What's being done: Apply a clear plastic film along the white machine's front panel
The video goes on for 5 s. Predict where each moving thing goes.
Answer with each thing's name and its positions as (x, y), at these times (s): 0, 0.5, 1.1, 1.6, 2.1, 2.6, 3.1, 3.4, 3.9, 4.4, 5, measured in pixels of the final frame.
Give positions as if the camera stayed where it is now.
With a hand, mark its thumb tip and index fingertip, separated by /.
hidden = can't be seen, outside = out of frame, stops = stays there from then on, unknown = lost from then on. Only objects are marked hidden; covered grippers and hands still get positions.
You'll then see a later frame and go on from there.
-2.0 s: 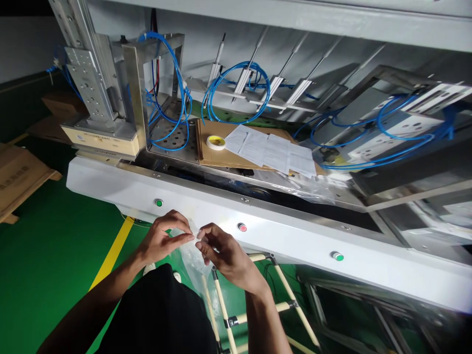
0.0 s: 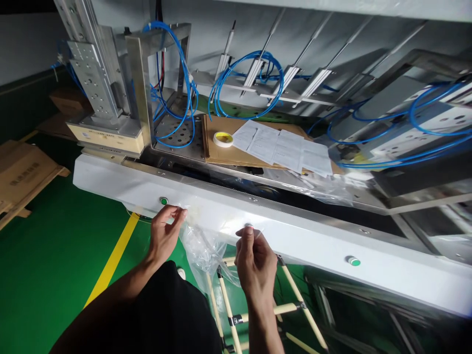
clear plastic film sheet: (212, 222) (222, 215) (221, 216) (227, 218) (233, 229) (233, 230) (230, 229) (228, 228) (229, 230) (225, 230) (213, 227)
left hand: (186, 209)/(184, 214) (170, 198)/(182, 209) (186, 220)/(185, 226) (200, 231)/(192, 220) (192, 226)/(193, 232) (171, 245)/(189, 222) (188, 219)/(184, 226) (173, 214)/(171, 220) (199, 224)/(196, 227) (185, 225)/(187, 225) (196, 206)/(190, 218)
right hand: (247, 224)/(237, 236) (254, 214)/(244, 229) (256, 215)/(247, 229) (264, 212)/(250, 226) (285, 218)/(273, 233) (286, 220)/(270, 235) (279, 226)/(263, 235) (287, 224)/(269, 231) (275, 227)/(258, 231) (273, 226)/(257, 230) (229, 246)/(231, 241)

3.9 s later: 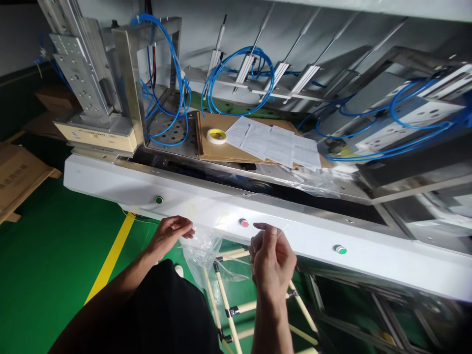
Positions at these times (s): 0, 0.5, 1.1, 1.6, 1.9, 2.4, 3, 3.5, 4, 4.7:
clear plastic film sheet: (224, 226) (220, 226) (208, 224) (216, 215) (209, 191) (208, 191) (201, 190) (204, 190) (207, 191) (189, 188)
left hand: (194, 222)/(192, 225) (181, 223)/(183, 223) (191, 204)/(186, 216) (201, 196)/(199, 209) (182, 162)/(182, 170) (183, 159)/(182, 166) (177, 158)/(174, 169) (178, 159)/(175, 169) (174, 158)/(172, 168) (164, 152)/(162, 156)
right hand: (269, 221)/(253, 226) (266, 221)/(251, 225) (225, 242)/(226, 237) (227, 225)/(227, 223) (240, 195)/(239, 197) (244, 180)/(248, 180) (237, 194)/(233, 205) (242, 191)/(235, 202) (257, 187)/(246, 196) (200, 202)/(210, 182)

